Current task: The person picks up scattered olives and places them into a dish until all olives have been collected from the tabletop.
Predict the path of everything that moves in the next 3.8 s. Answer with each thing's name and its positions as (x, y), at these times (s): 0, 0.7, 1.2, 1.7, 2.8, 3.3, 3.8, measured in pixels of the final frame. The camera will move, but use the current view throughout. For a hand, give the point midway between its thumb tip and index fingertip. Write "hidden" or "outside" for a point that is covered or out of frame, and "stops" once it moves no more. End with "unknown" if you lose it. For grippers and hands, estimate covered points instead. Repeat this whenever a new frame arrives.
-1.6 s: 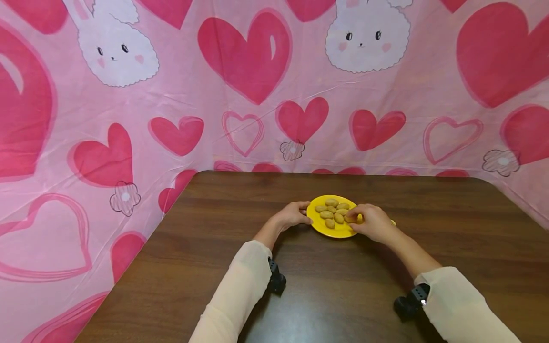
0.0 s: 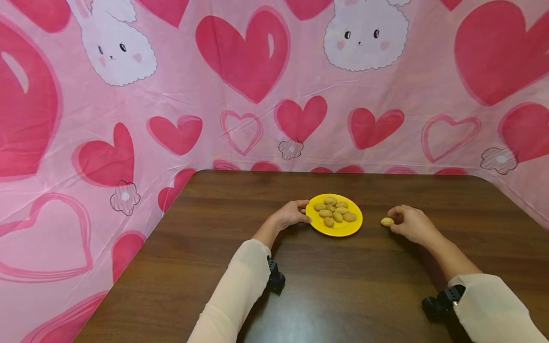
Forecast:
yellow-green olive: (387, 222) (386, 219) (375, 217) (366, 217) (345, 222) stops
right hand: (392, 224) (391, 223) (382, 221) (370, 221) (348, 224) (346, 226) (346, 220)

